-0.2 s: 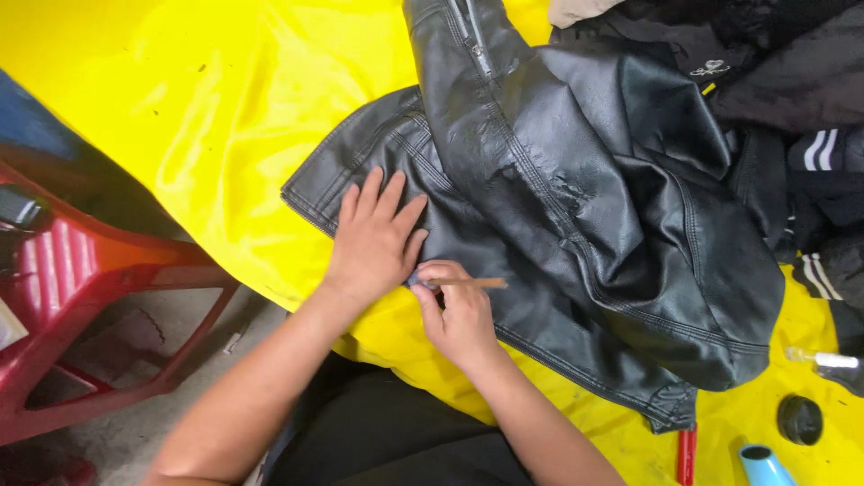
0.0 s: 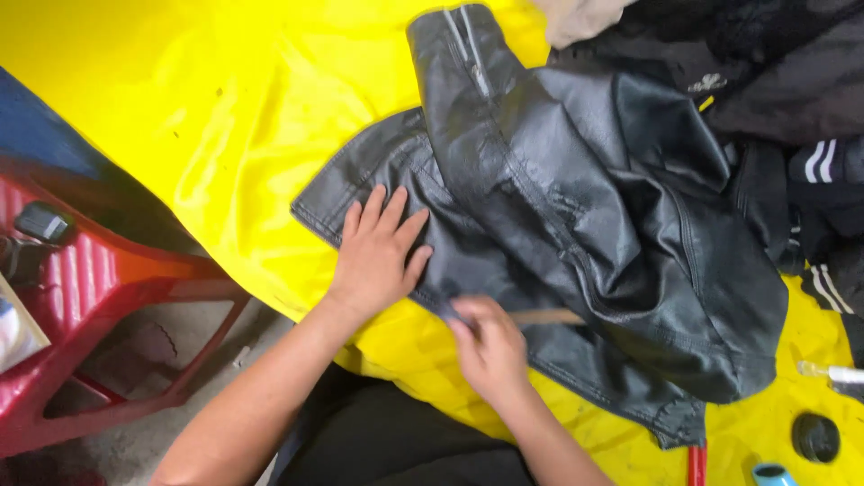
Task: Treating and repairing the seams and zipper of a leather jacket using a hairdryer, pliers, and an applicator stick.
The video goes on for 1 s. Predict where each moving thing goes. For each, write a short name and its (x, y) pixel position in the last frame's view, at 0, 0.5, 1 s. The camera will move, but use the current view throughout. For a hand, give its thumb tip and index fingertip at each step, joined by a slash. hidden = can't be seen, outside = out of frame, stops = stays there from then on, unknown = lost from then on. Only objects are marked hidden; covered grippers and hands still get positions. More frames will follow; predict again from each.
wooden applicator stick with dark pad: (524, 317) (570, 364) (602, 374)
left hand: (427, 251)/(424, 213) (466, 336)/(473, 296) (495, 387)/(505, 343)
right hand: (452, 321)/(455, 308) (511, 361)/(516, 350) (543, 370)/(552, 362)

